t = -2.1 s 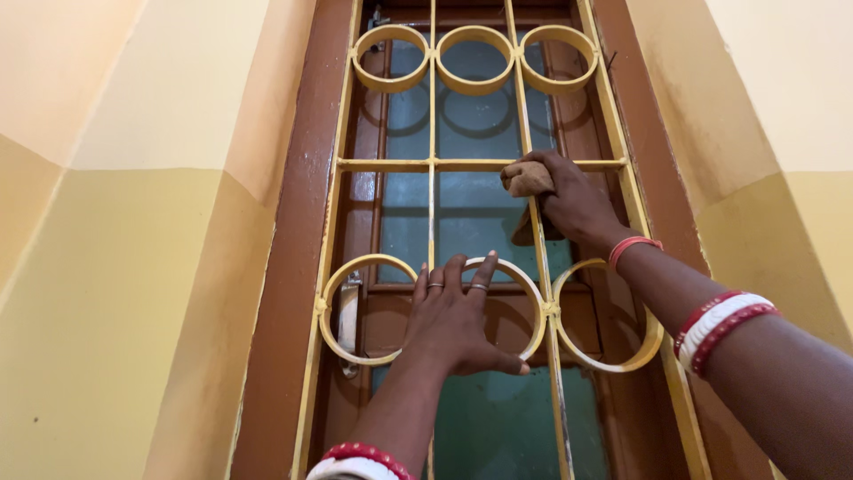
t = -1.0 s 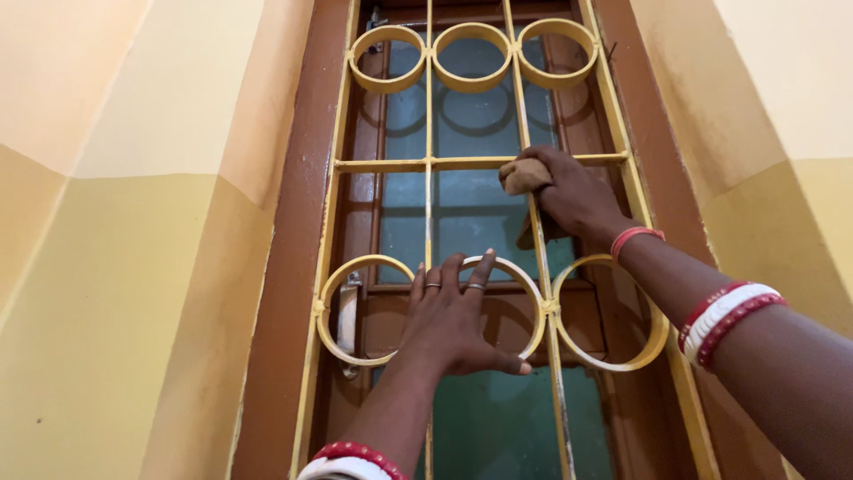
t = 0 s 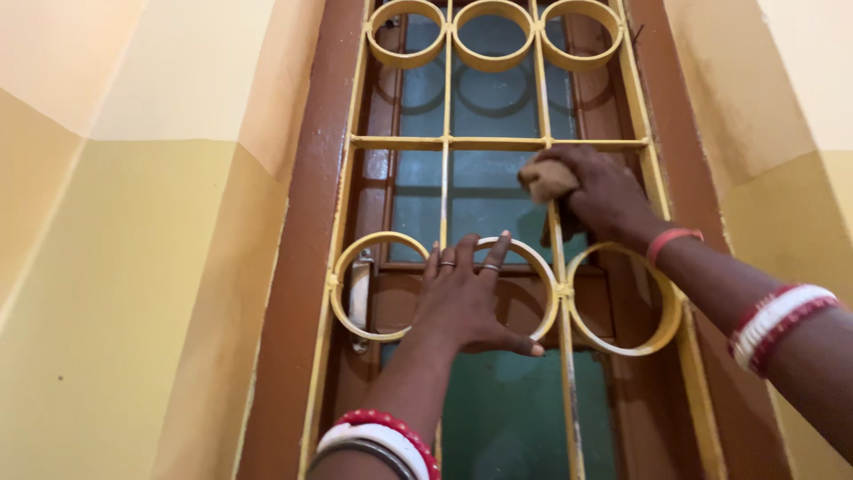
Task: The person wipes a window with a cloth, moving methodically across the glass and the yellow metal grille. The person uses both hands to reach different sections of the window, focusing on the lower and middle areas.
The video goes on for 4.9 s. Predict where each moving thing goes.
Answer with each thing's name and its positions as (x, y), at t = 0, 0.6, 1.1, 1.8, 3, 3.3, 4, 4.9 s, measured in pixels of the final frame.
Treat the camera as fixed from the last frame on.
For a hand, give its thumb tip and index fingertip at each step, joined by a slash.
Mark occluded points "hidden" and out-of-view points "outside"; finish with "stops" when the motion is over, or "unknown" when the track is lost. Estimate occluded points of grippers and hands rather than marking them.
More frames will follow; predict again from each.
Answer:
brown cleaning cloth: (548, 181) (562, 233) (550, 217) (546, 162) (562, 236) (566, 190) (565, 222) (553, 154)
right hand: (565, 193)/(543, 160) (574, 245)/(542, 215) (571, 231)/(543, 192) (568, 174)/(539, 149) (560, 274)/(553, 211) (564, 205)/(562, 168) (577, 241)/(570, 205) (553, 159)/(545, 154)

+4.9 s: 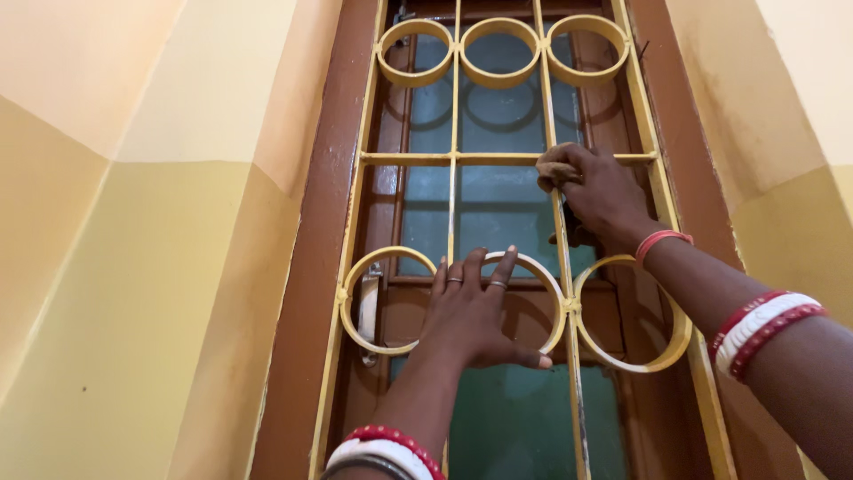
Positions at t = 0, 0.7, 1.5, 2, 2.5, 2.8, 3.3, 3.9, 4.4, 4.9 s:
brown cleaning cloth: (558, 171) (561, 233) (559, 242) (591, 396) (586, 367) (582, 396) (584, 420) outside (684, 479) outside
left hand: (546, 376)/(509, 249) (545, 374)/(506, 249) (539, 366)/(498, 295) (531, 440)/(497, 352) outside outside outside outside stops
right hand: (558, 176)/(550, 170) (574, 254)/(557, 224) (565, 258)/(557, 237) (595, 455)/(575, 410) (596, 399)/(574, 375) (583, 429)/(575, 403) (602, 465)/(576, 434) outside outside/(684, 457) outside

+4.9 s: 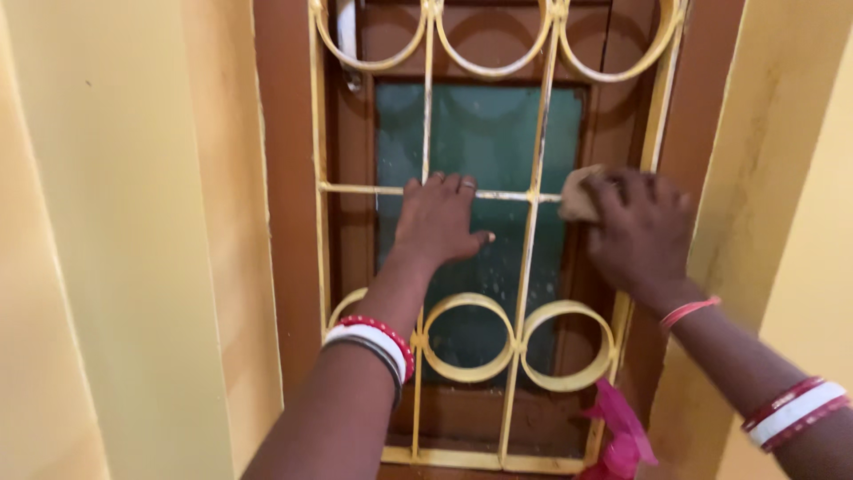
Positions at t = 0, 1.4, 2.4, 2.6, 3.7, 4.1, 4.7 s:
brown cleaning cloth: (586, 195) (611, 207) (534, 176) (541, 98) (558, 183) (607, 196) (536, 133)
right hand: (600, 223)/(590, 183) (613, 239)/(604, 196) (543, 199)/(526, 160) (545, 131)/(539, 83) (555, 208)/(561, 171) (606, 225)/(600, 182) (541, 169)/(533, 112)

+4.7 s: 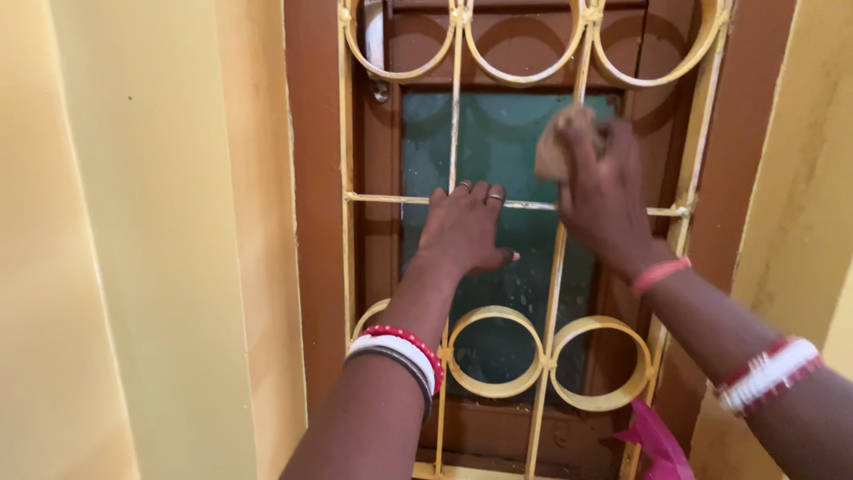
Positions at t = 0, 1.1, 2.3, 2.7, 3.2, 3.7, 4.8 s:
brown cleaning cloth: (565, 144) (584, 218) (617, 208) (636, 210) (579, 151) (562, 194) (598, 208)
right hand: (570, 180)/(563, 123) (606, 248)/(581, 205) (615, 224)/(613, 188) (643, 228)/(637, 190) (577, 172)/(599, 122) (564, 228)/(549, 191) (625, 221)/(602, 190)

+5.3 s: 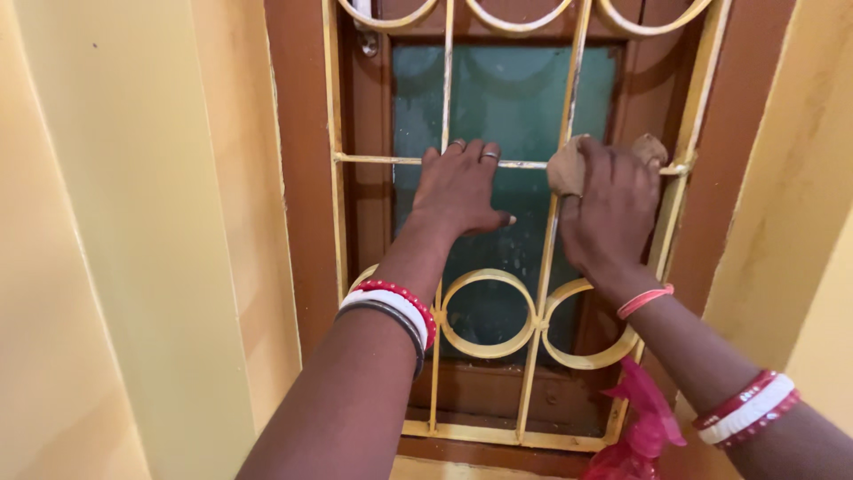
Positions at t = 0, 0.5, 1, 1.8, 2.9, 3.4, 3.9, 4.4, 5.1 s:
brown cleaning cloth: (581, 165) (632, 178) (572, 88) (560, 78) (597, 169) (587, 175) (562, 107) (568, 36) (564, 59)
left hand: (510, 224)/(492, 154) (513, 225)/(490, 159) (513, 226)/(492, 156) (506, 224)/(493, 158) (509, 225)/(492, 156) (508, 226)/(490, 151) (505, 228)/(486, 149) (506, 228)/(482, 145) (504, 227)/(471, 155)
right hand: (581, 194)/(588, 141) (636, 207)/(642, 151) (586, 127)/(583, 57) (568, 108)/(547, 73) (621, 185)/(599, 153) (599, 197)/(591, 155) (563, 146)/(550, 108) (577, 61)/(561, 36) (571, 90)/(552, 64)

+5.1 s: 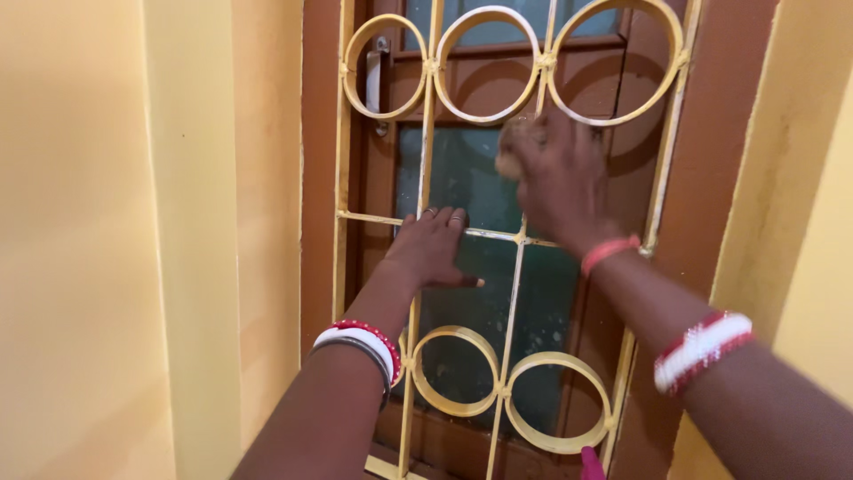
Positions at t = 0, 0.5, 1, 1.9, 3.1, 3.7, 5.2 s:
brown cleaning cloth: (520, 145) (515, 180) (523, 226) (556, 246) (509, 219) (510, 208) (529, 241)
left hand: (479, 288)/(459, 220) (475, 285)/(460, 220) (477, 288)/(464, 220) (483, 290)/(472, 225) (475, 291)/(465, 224) (477, 289)/(462, 223) (431, 290)/(404, 219)
right hand: (529, 171)/(508, 150) (517, 210)/(500, 186) (551, 242)/(533, 204) (577, 271)/(566, 231) (519, 243)/(500, 206) (516, 228)/(500, 202) (529, 260)/(531, 230)

